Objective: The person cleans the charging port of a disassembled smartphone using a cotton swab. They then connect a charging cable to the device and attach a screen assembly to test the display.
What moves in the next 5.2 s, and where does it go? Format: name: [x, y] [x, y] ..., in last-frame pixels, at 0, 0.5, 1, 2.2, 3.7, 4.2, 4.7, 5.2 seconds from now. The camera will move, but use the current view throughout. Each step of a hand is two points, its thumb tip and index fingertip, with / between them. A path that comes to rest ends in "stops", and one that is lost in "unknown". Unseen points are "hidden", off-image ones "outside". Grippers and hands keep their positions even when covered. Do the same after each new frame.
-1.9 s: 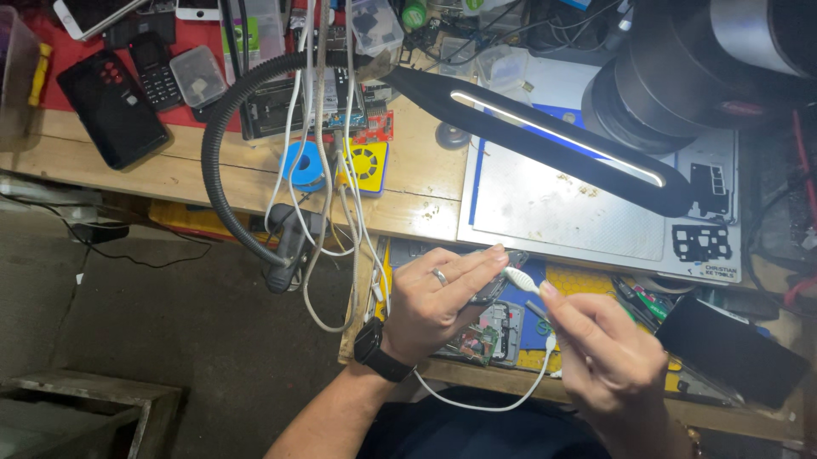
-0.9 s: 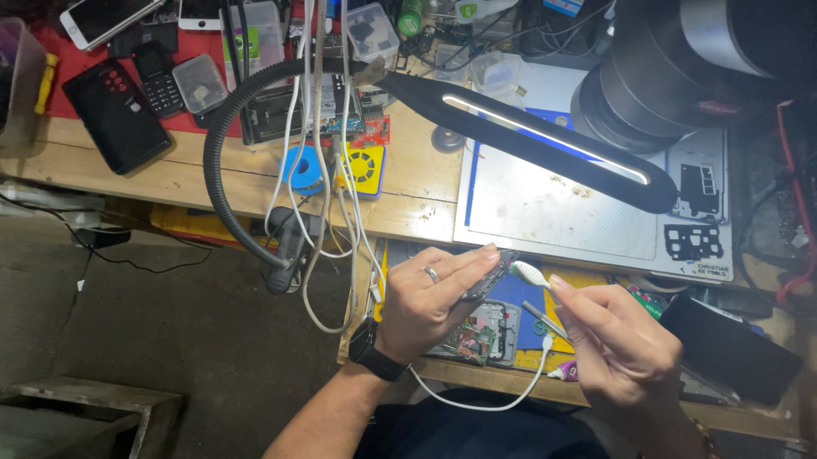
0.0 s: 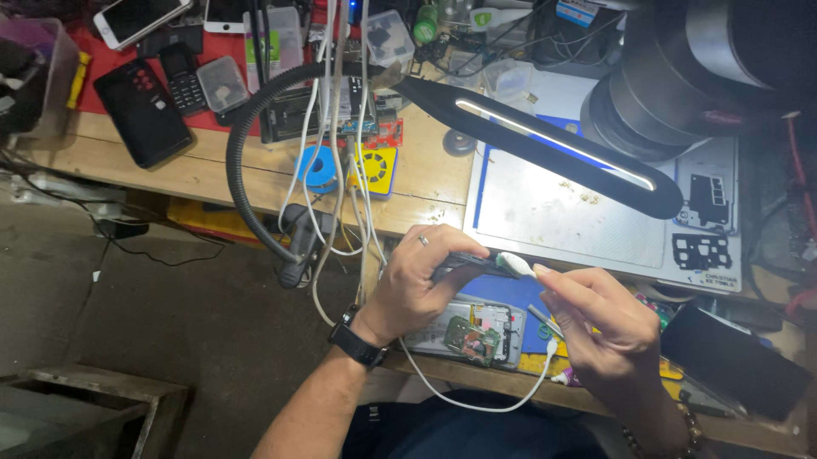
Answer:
white and green toothbrush: [530, 272] [527, 258] [499, 267] [466, 391] [450, 400] stops
disassembled black smartphone: [472, 264] [476, 270] [454, 263] [417, 410] [413, 406] stops
left hand: [477, 273]/[482, 253] [503, 284]/[471, 239] [479, 277]/[433, 236] [433, 440]/[431, 353] [428, 437]/[433, 350] stops
right hand: [546, 298]/[539, 270] [530, 284]/[526, 253] [496, 288]/[485, 268] [494, 418]/[471, 386] [480, 419]/[456, 399] stops

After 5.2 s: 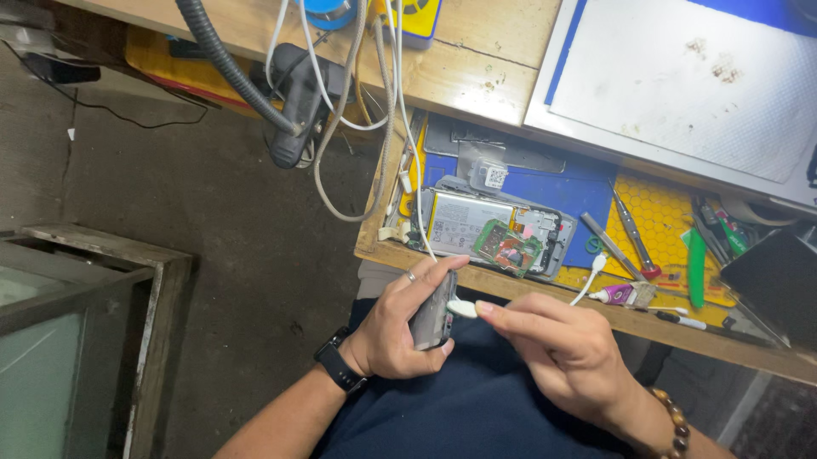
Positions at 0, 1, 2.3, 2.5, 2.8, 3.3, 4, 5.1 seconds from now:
white and green toothbrush: [472, 311] [477, 305] [489, 298] [474, 305] [476, 306] [487, 300] [486, 307] [484, 307]
right hand: [505, 337]/[482, 313] [513, 331]/[488, 306] [516, 320]/[496, 297] [511, 325]/[488, 303] [509, 326]/[487, 304] [514, 324]/[497, 299] [516, 325]/[498, 303] [521, 321]/[497, 306]

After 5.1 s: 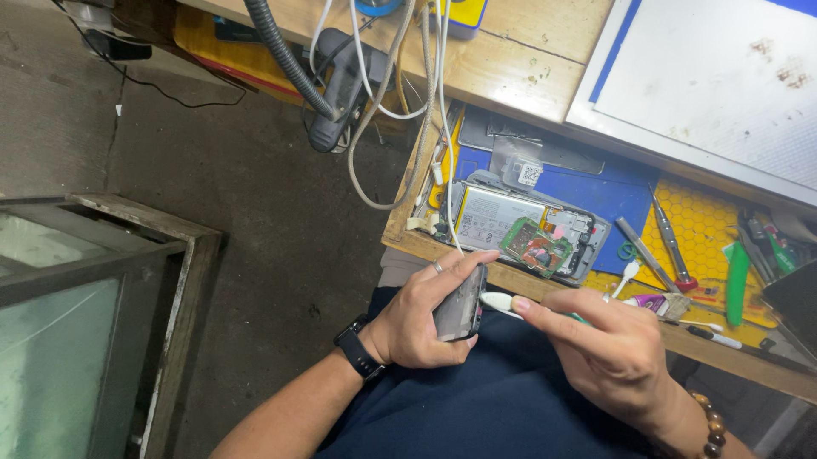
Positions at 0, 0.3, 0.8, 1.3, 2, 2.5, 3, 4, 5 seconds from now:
white and green toothbrush: [508, 305] [505, 306] [528, 293] [513, 299] [511, 301] [513, 299] [513, 297] [527, 288] [515, 279]
right hand: [544, 322]/[521, 304] [545, 324]/[518, 307] [561, 316]/[542, 295] [546, 323]/[526, 299] [548, 320]/[524, 298] [556, 320]/[526, 300] [553, 320]/[523, 298] [559, 310]/[538, 285] [554, 309]/[529, 290]

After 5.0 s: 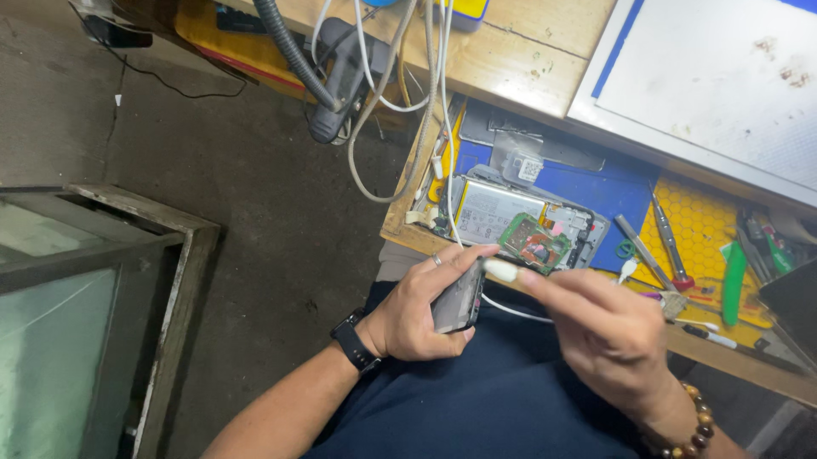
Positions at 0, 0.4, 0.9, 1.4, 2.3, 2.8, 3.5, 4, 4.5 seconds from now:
white and green toothbrush: [513, 274] [503, 273] [485, 285] [492, 276] [478, 286] [480, 289] [480, 289] [514, 292] [504, 296]
right hand: [552, 305]/[527, 285] [537, 319]/[516, 277] [527, 323]/[495, 284] [530, 315]/[506, 284] [517, 316]/[493, 286] [520, 317]/[498, 290] [515, 315]/[494, 286] [541, 317]/[528, 283] [537, 321]/[515, 293]

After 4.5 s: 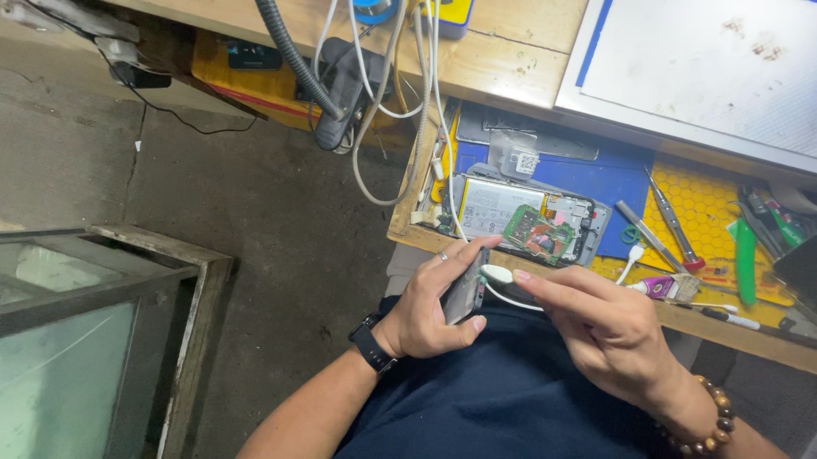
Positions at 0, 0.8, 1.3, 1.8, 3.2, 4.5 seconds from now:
white and green toothbrush: [509, 277] [741, 234] [745, 262] stops
disassembled black smartphone: [463, 288] [470, 313] [499, 289] [534, 347] [505, 296] [503, 284]
white charging cable: [513, 302] [513, 302] [556, 311] [547, 326] [542, 296] [561, 318]
left hand: [479, 323]/[491, 236] [479, 338]/[504, 246] [501, 313]/[517, 230] [562, 380]/[566, 264] [511, 337]/[547, 223] [511, 321]/[550, 217]
right hand: [548, 310]/[523, 280] [746, 247]/[755, 230] [619, 259]/[645, 246] [582, 388]/[589, 344] [589, 306]/[592, 290] [556, 289]/[549, 266]

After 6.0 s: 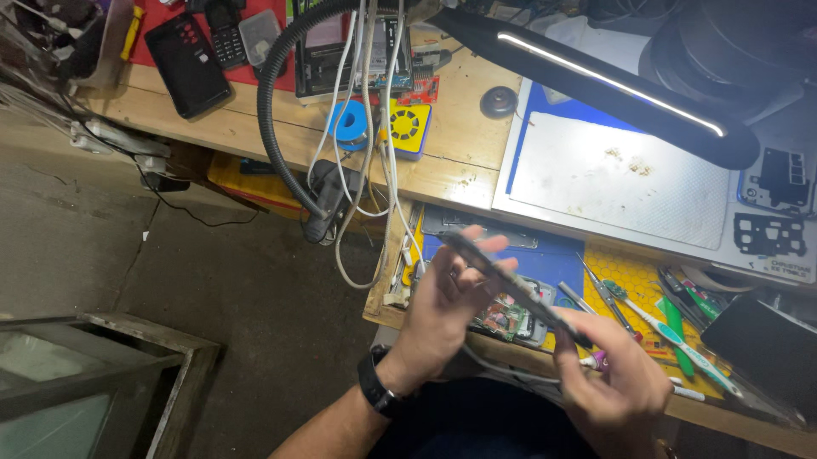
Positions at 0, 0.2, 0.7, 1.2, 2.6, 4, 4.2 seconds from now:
disassembled black smartphone: [513, 286] [490, 292] [499, 302] [504, 303] [503, 290] [516, 233] [520, 230]
white charging cable: [500, 370] [502, 365] [510, 397] [512, 397] [490, 384] [505, 375] [502, 377]
left hand: [490, 285]/[493, 242] [483, 312]/[505, 264] [491, 304]/[502, 268] [498, 306]/[507, 270] [502, 261]/[502, 243] [523, 285]/[527, 257] [529, 283]/[529, 255]
right hand: [563, 331]/[574, 307] [523, 358]/[526, 336] [517, 263]/[498, 250] [509, 266]/[497, 264] [514, 258]/[506, 254] [549, 311]/[540, 305] [550, 304]/[554, 276]

